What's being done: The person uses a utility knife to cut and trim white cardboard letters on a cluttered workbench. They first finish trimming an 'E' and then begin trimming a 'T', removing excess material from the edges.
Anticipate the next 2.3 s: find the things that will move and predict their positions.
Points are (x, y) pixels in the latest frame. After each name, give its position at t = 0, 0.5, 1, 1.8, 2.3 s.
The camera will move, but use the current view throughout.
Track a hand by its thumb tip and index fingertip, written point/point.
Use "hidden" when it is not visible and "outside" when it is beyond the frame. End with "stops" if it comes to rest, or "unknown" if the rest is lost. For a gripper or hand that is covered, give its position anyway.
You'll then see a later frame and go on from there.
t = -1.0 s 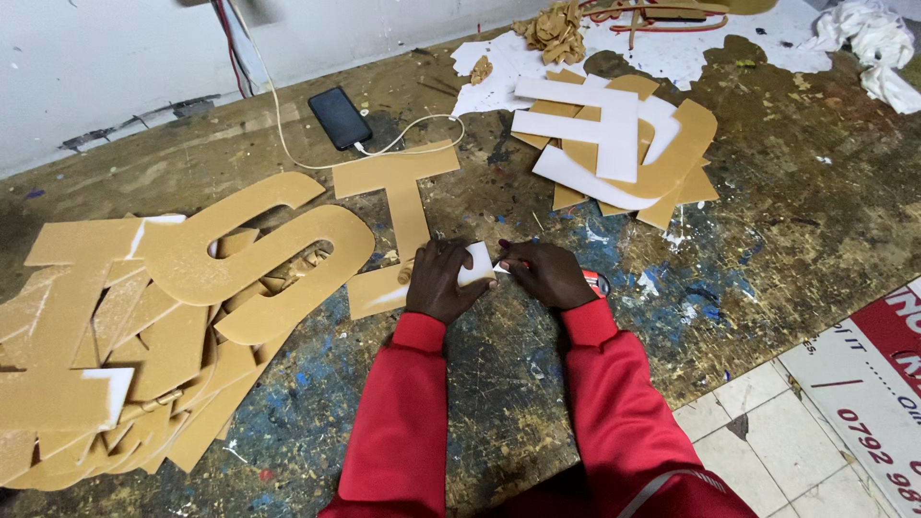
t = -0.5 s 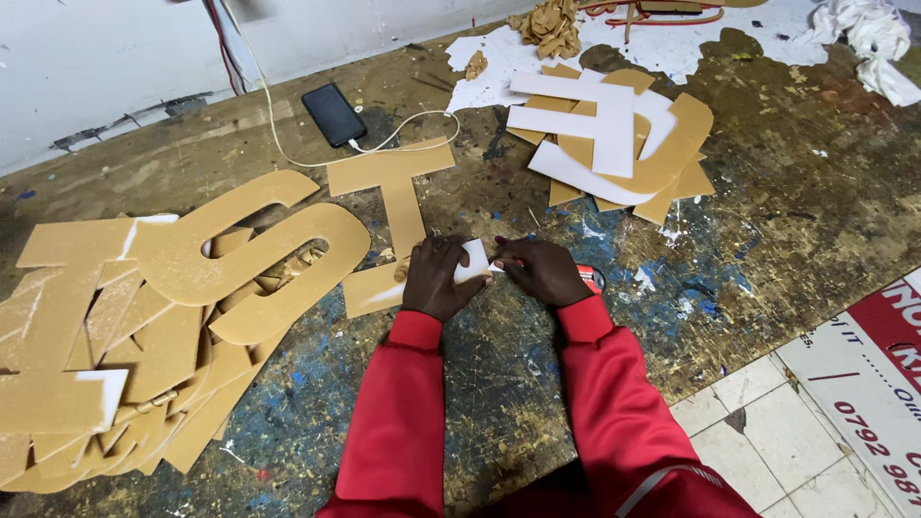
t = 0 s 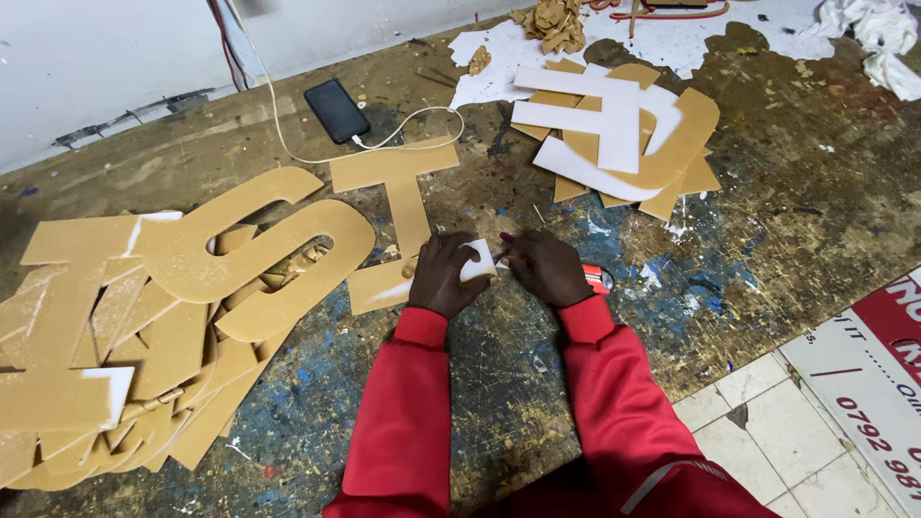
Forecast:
orange utility knife: (589, 275) (589, 275) (589, 275) (587, 274) (575, 287)
left hand: (489, 278)/(475, 262) (492, 278)/(486, 266) (494, 276)/(492, 271) stops
right hand: (504, 258)/(505, 252) (501, 260)/(506, 256) (520, 251)/(522, 249) (533, 264)/(543, 248) (547, 293)/(528, 282)

